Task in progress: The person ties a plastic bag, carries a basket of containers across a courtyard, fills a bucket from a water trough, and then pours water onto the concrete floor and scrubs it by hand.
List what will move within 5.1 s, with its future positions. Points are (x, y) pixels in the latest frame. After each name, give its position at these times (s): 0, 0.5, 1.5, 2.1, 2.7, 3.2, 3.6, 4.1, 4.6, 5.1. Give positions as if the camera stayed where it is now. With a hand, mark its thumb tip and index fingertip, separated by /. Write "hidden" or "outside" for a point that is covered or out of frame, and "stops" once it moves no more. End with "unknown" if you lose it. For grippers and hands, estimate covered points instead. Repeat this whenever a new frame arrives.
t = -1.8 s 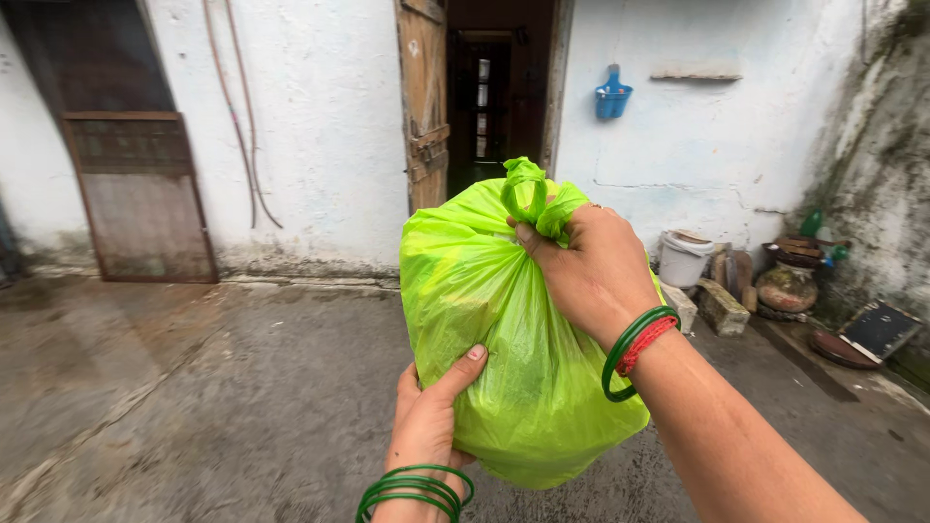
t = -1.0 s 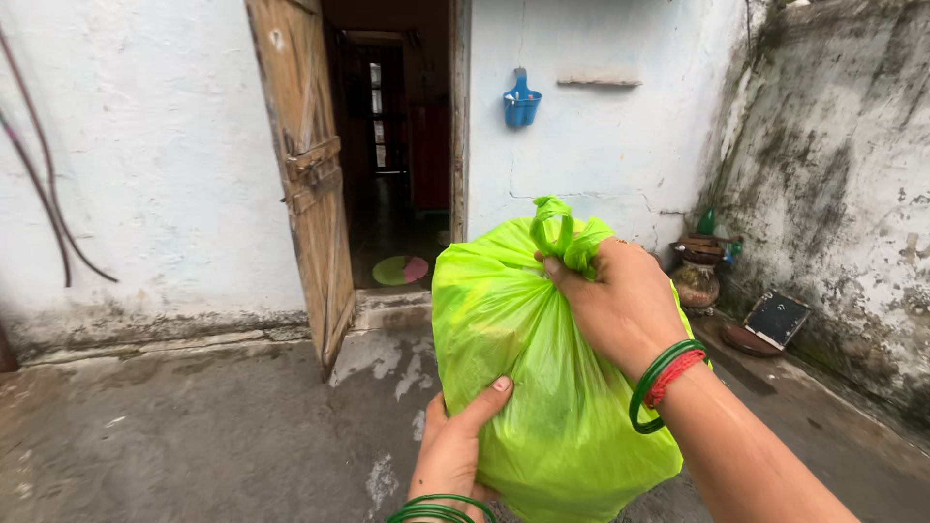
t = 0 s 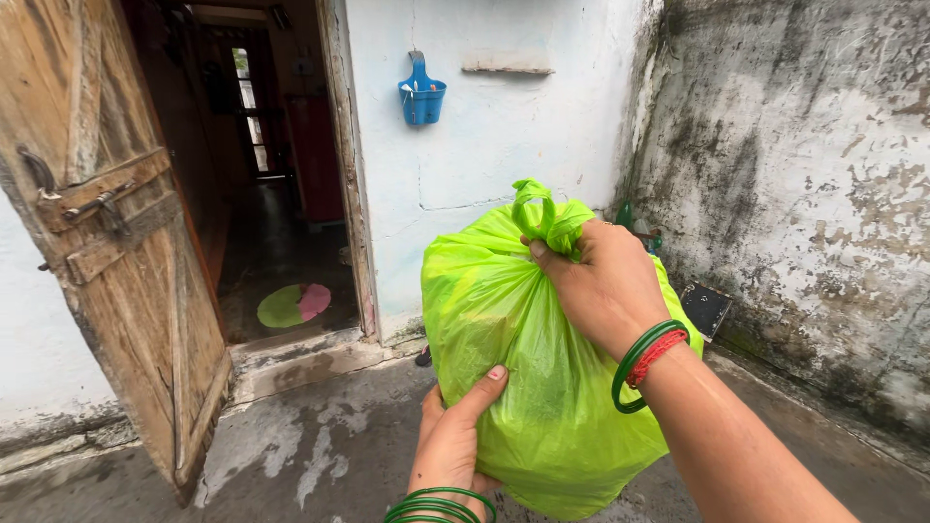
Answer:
knotted lime-green plastic bag: (557, 360) (548, 255) (525, 194) (527, 175) (516, 164) (535, 153) (545, 161) (545, 178) (542, 194) (538, 212)
left hand: (498, 363)/(460, 378) (511, 271)/(491, 289) (506, 207)/(496, 222) (510, 186)/(505, 196) (505, 173)/(500, 180) (521, 160)/(516, 169) (530, 165)/(526, 173) (529, 183)/(519, 192) (539, 199)/(524, 195) (540, 215)/(527, 210)
right hand: (532, 246)/(543, 244) (537, 197)/(545, 198) (527, 165)/(533, 167) (525, 153)/(528, 155) (520, 147)/(522, 149) (539, 136)/(544, 140) (550, 145)/(553, 148) (552, 162)/(552, 165) (549, 183)/(547, 186) (540, 210)/(545, 216)

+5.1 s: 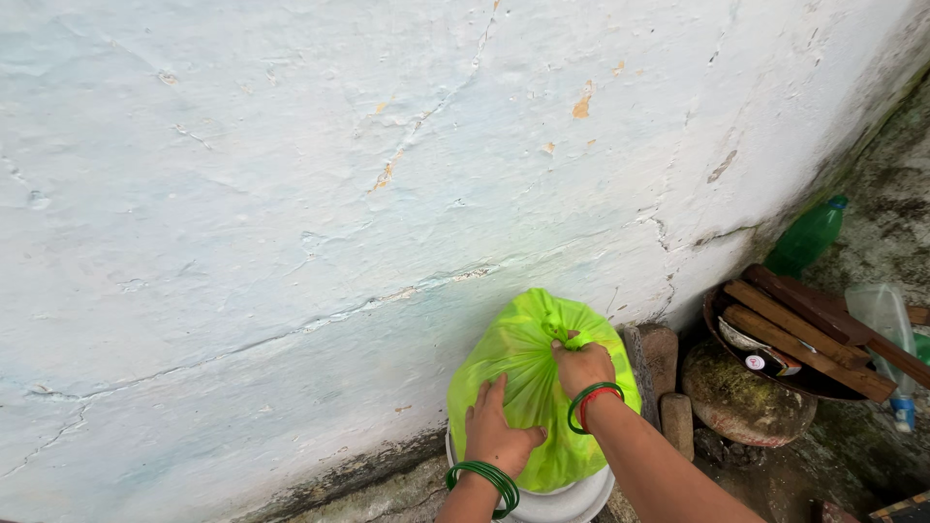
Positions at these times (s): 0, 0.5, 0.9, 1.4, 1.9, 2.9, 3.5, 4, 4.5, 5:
knotted lime-green plastic bag: (541, 389) (545, 378) (540, 376) (540, 376) (568, 395) (568, 395) hidden hidden hidden hidden
left hand: (544, 433)/(498, 373) (546, 416)/(499, 348) (543, 416)/(504, 345) (548, 389)/(515, 335) (638, 265)/(617, 250) unknown
right hand: (553, 345)/(571, 360) (561, 364)/(560, 324) (544, 357)/(555, 313) (569, 340)/(584, 311) (650, 256)/(640, 235) unknown

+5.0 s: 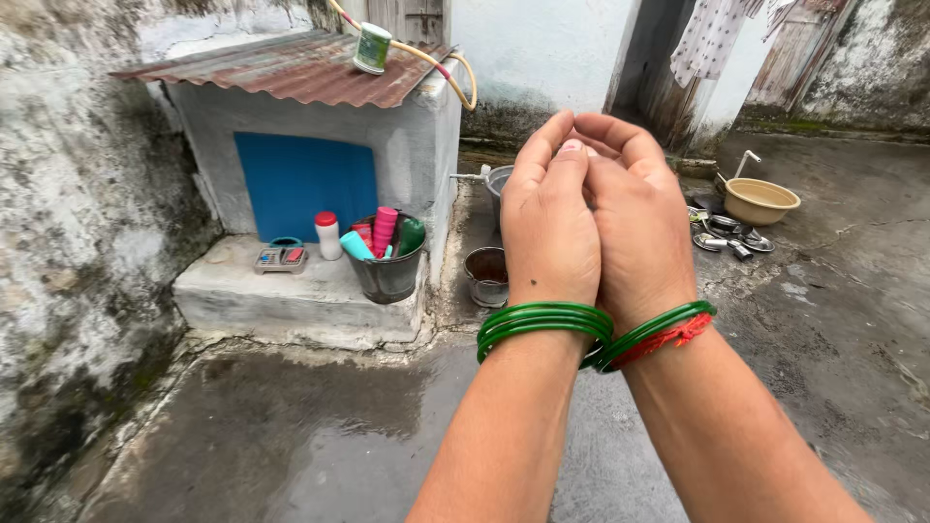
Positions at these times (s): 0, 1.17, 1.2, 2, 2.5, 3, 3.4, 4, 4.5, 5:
left hand: (570, 144)/(572, 113) (611, 27)/(611, 16) (613, 26)/(613, 15) (619, 19)/(617, 15) (626, 12)/(623, 8) (613, 9)/(611, 6) (602, 6)/(599, 3) (626, 8)/(624, 6) (657, 4)/(658, 1) outside
right hand: (584, 142)/(579, 119) (614, 30)/(611, 20) (616, 29)/(613, 19) (622, 19)/(619, 14) (629, 13)/(624, 8) (615, 9)/(612, 5) (603, 7)/(600, 4) (627, 7)/(625, 4) (657, 3)/(657, 1) outside

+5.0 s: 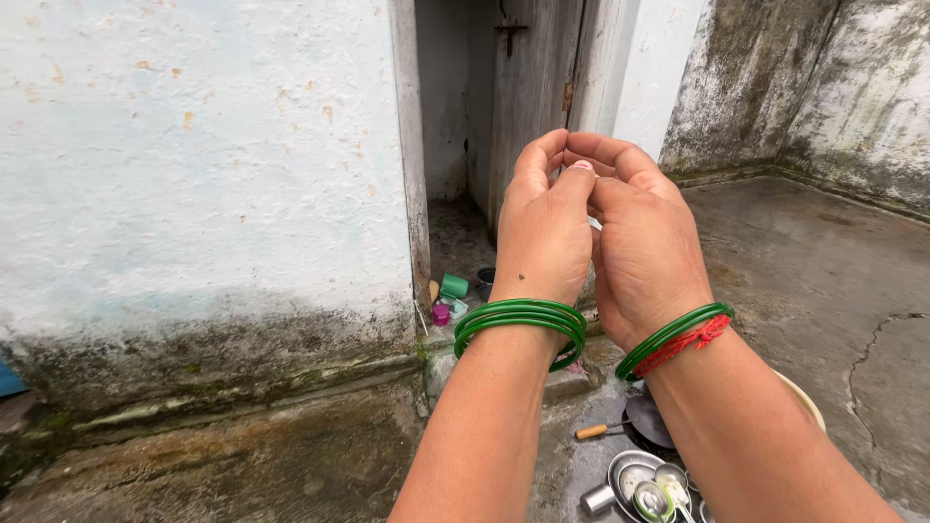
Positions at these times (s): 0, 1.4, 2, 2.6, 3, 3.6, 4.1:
left hand: (581, 166)/(566, 136) (548, 96)/(545, 90) (518, 87)/(516, 81) (499, 77)/(497, 73) (490, 60)/(487, 56) (472, 46)/(468, 41) (445, 35)/(440, 30)
right hand: (583, 166)/(568, 135) (554, 95)/(547, 89) (520, 85)/(515, 80) (501, 79)/(497, 74) (493, 60)/(488, 57) (474, 46)/(469, 41) (447, 36)/(441, 31)

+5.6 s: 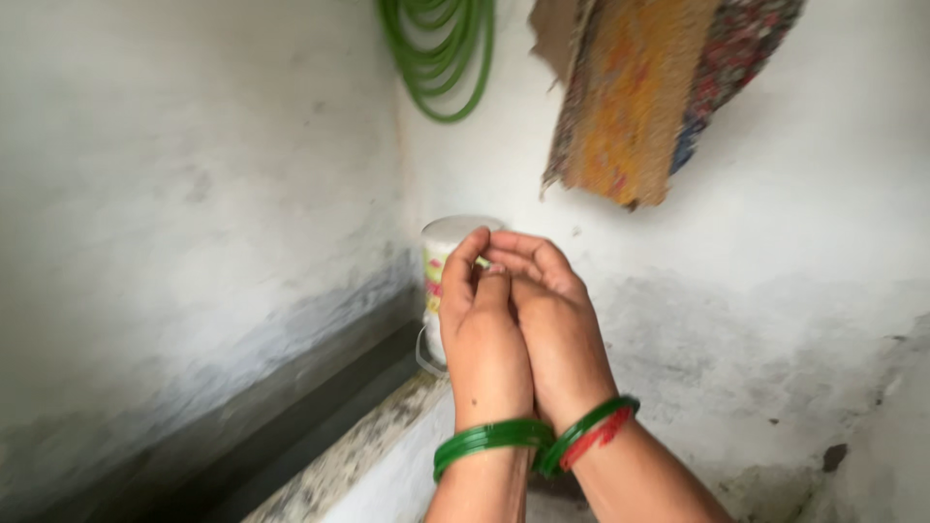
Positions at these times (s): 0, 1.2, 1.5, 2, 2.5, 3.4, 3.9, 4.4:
left hand: (491, 269)/(489, 232) (411, 142)/(403, 121) (387, 130)/(372, 109) (329, 136)/(299, 116) (200, 157)/(138, 122) (223, 319)/(112, 332) (450, 434)/(378, 472) outside
right hand: (510, 280)/(490, 247) (421, 144)/(406, 124) (397, 130)/(377, 113) (338, 131)/(308, 121) (218, 155)/(157, 139) (244, 293)/(170, 312) (452, 408)/(419, 448) outside

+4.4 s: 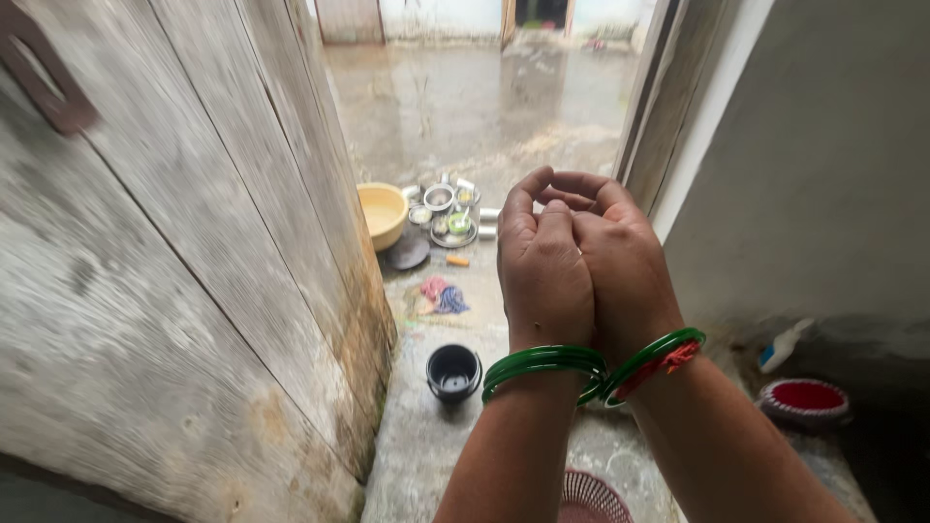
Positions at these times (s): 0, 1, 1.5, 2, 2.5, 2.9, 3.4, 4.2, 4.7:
maroon perforated plastic basket: (584, 504) (584, 504) (584, 504) outside (504, 499) (459, 481) (457, 474) stops
left hand: (552, 208)/(555, 172) (526, 441)/(528, 427) (550, 458)/(551, 456) (535, 459)/(537, 465) (458, 452)/(456, 453) (414, 466)/(404, 470) (471, 417)/(457, 392) (480, 415)/(464, 392) (476, 413)/(458, 400)
right hand: (559, 209)/(549, 178) (528, 442)/(526, 430) (558, 457)/(563, 451) (525, 471)/(543, 464) (476, 486)/(479, 466) (475, 481)/(480, 460) (481, 421)/(483, 394) (484, 417)/(477, 384) (480, 414)/(474, 384)

